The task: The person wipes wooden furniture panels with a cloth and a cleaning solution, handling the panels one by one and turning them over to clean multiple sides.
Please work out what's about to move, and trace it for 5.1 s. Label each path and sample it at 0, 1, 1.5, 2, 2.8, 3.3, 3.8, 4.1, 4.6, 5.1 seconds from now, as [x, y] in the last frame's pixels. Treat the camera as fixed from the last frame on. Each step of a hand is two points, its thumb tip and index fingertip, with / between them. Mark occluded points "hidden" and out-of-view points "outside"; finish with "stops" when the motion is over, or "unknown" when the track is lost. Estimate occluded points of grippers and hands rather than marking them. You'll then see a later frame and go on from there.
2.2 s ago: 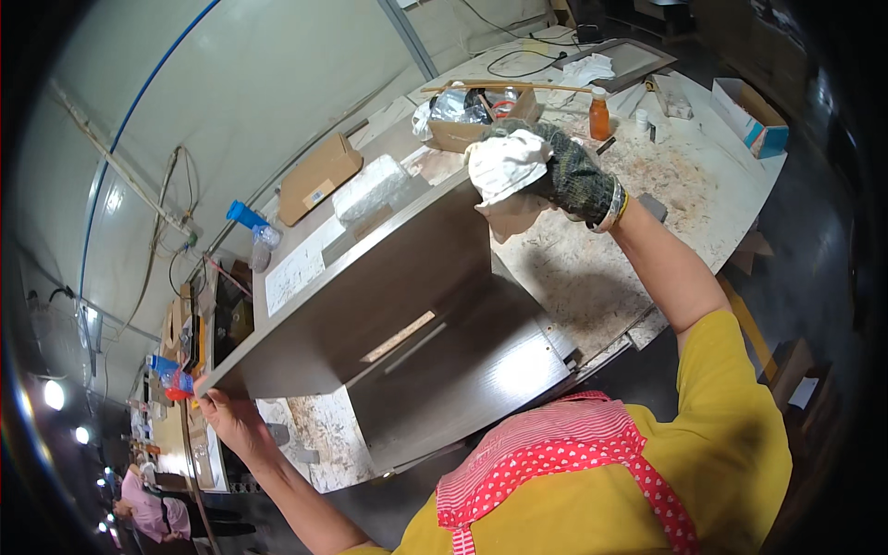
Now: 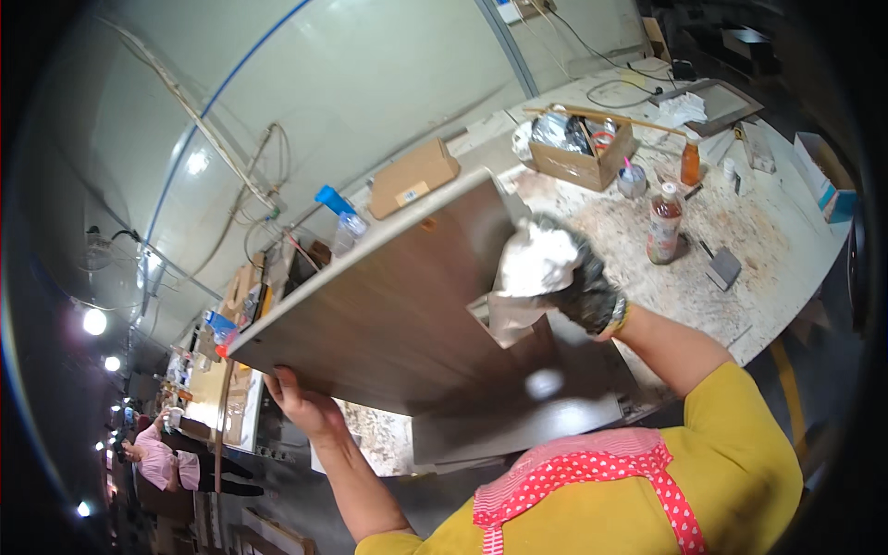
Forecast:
white cleaning cloth: [530, 271] [520, 258] [545, 206] [629, 282] [624, 330] [591, 257] [545, 259] [560, 252] [653, 316] [453, 407]
grey wooden panel with slot: [388, 312] [510, 388] [513, 363] [531, 344] [541, 383] [535, 377] stops
grey wooden panel with slot: [460, 265] [460, 265] [460, 265] [460, 265] [460, 265] [460, 265] [472, 257] [472, 259] [483, 301] [474, 357]
left hand: [279, 368]/[270, 348] [446, 464]/[450, 451] [443, 457]/[465, 484] [436, 400]/[421, 393] [429, 428]/[426, 415] [401, 310]/[392, 306] [411, 298]/[414, 302] [392, 298]/[399, 304] [397, 333]/[414, 334] [407, 390]/[424, 385]
right hand: [518, 277]/[515, 240] [516, 251]/[508, 251] [552, 240]/[538, 235] [601, 270]/[590, 267] [621, 333]/[610, 328] [581, 241]/[580, 246] [540, 266]/[555, 262] [532, 242]/[545, 242] [647, 298]/[639, 291] [494, 407]/[483, 391]

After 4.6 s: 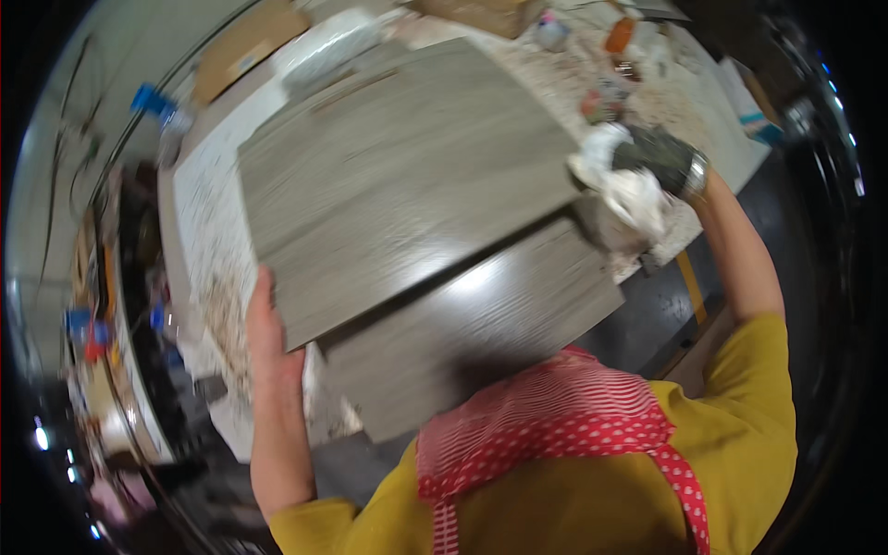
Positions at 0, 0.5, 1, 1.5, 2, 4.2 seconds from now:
white cleaning cloth: [620, 194] [399, 367] [375, 417] [453, 238] [459, 187] outside
grey wooden panel with slot: [405, 187] [408, 270] [406, 255] [420, 265] [406, 279] [618, 147]
left hand: [263, 270]/[285, 260] [310, 352]/[326, 333] [305, 356]/[330, 334] [338, 371]/[336, 341] [344, 368]/[341, 337] [664, 311]/[581, 117]
right hand: [616, 173]/[596, 163] [465, 351]/[440, 332] [394, 375]/[365, 359] [507, 228]/[488, 209] [500, 200]/[475, 184] outside

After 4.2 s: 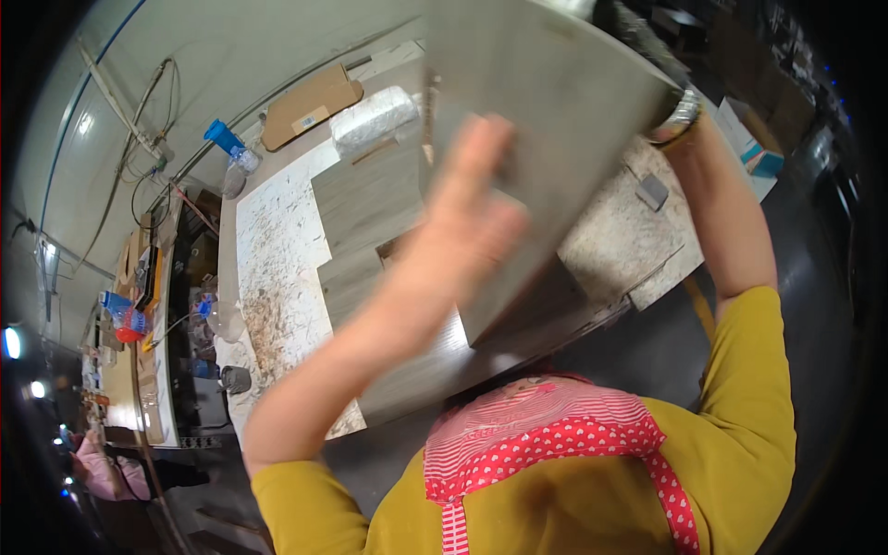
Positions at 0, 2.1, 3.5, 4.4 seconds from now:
white cleaning cloth: [572, 7] [623, 214] [636, 120] [696, 257]
grey wooden panel with slot: [534, 153] [465, 276] [473, 218] [470, 296]
left hand: [522, 210]/[499, 135] [358, 298]/[359, 285] [317, 292]/[295, 246] [364, 349]/[344, 298]
right hand: [571, 55]/[541, 15] [619, 204]/[613, 199] [624, 148]/[654, 109] [716, 240]/[712, 214]

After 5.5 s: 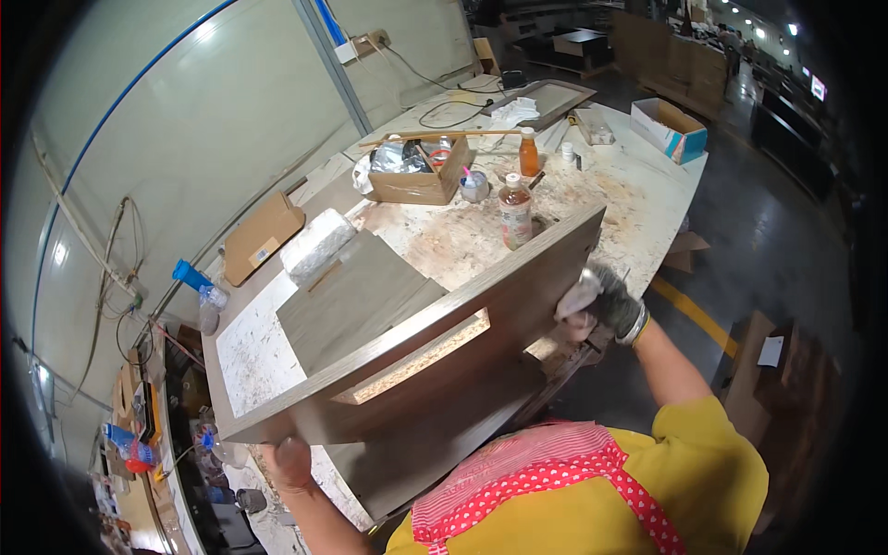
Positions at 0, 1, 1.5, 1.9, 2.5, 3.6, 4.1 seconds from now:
white cleaning cloth: [579, 302] [596, 199] [356, 305] [352, 306] [599, 227] [381, 316] [366, 284]
grey wooden panel with slot: [444, 354] [385, 398] [340, 415] [341, 410] [388, 384] [288, 355] [279, 345]
left hand: [282, 437]/[272, 407] [297, 464]/[270, 409] [290, 450]/[265, 396] [299, 461]/[268, 398] [292, 468]/[265, 411] [228, 403]/[220, 390] [221, 380]/[203, 370]
right hand: [574, 310]/[563, 290] [603, 225]/[576, 172] [395, 281]/[349, 232] [395, 274]/[345, 240] [590, 194]/[578, 183] [374, 310]/[361, 287] [361, 275]/[347, 252]

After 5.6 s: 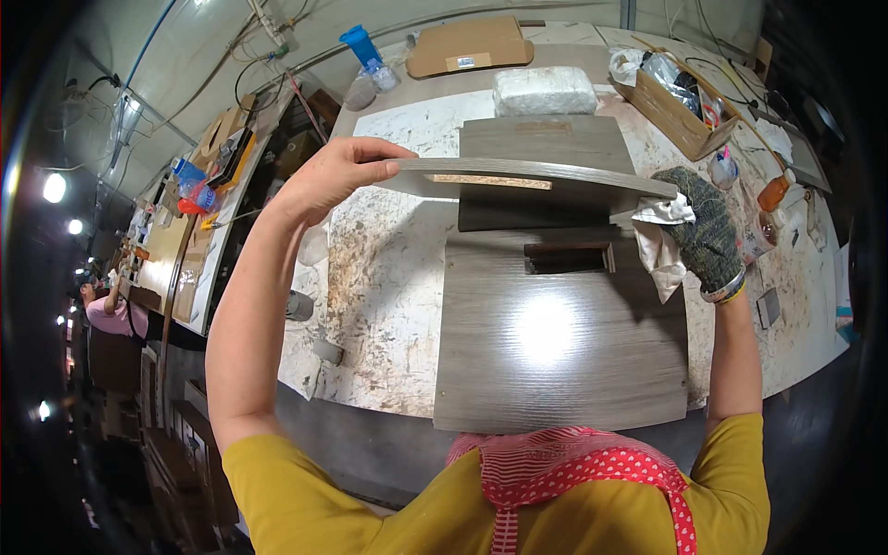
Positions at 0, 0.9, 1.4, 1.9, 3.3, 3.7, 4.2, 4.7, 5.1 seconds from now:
white cleaning cloth: [662, 236] [655, 239] [656, 240] [674, 193] [699, 290] stops
grey wooden panel with slot: [520, 190] [526, 191] [514, 185] [520, 167] [510, 157] [513, 152] [518, 147] [503, 139] [510, 145]
labelled plastic bottle of cleaning solution: [758, 239] [758, 239] [758, 239] [758, 239] [758, 239] [758, 239] [748, 232] [755, 267] [730, 307]
left hand: [406, 173]/[412, 164] [434, 181]/[432, 176] [389, 174]/[379, 149] [415, 135]/[399, 117] [391, 115]/[387, 112] [399, 114]/[393, 108] [398, 118]/[388, 114] [378, 100]/[371, 87] [388, 97]/[382, 89]
right hand: [662, 210]/[660, 187] [651, 217]/[650, 192] [652, 213]/[654, 185] [675, 184]/[662, 161] [742, 288]/[754, 276] [706, 286]/[715, 266] [732, 241]/[761, 232] [747, 301]/[771, 270] [734, 329]/[738, 301]

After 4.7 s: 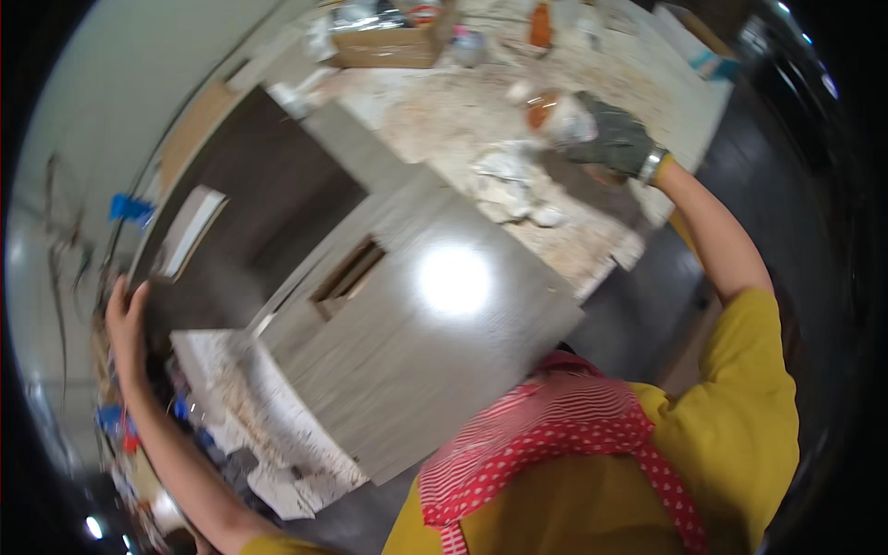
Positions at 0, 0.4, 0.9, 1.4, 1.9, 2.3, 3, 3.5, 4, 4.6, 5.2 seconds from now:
labelled plastic bottle of cleaning solution: [558, 117] [559, 174] [532, 177] [546, 166] [531, 158] [537, 144] [530, 145] [537, 158] [540, 156] [542, 142] [547, 169]
right hand: [575, 153]/[583, 103] [585, 188]/[568, 160] [551, 180]/[545, 168] [562, 170]/[556, 156] [545, 155]/[537, 143] [549, 145]/[548, 132] [541, 143]/[540, 130] [560, 154]/[547, 144] [549, 157]/[550, 141] [564, 144]/[557, 125] [565, 169]/[561, 152]

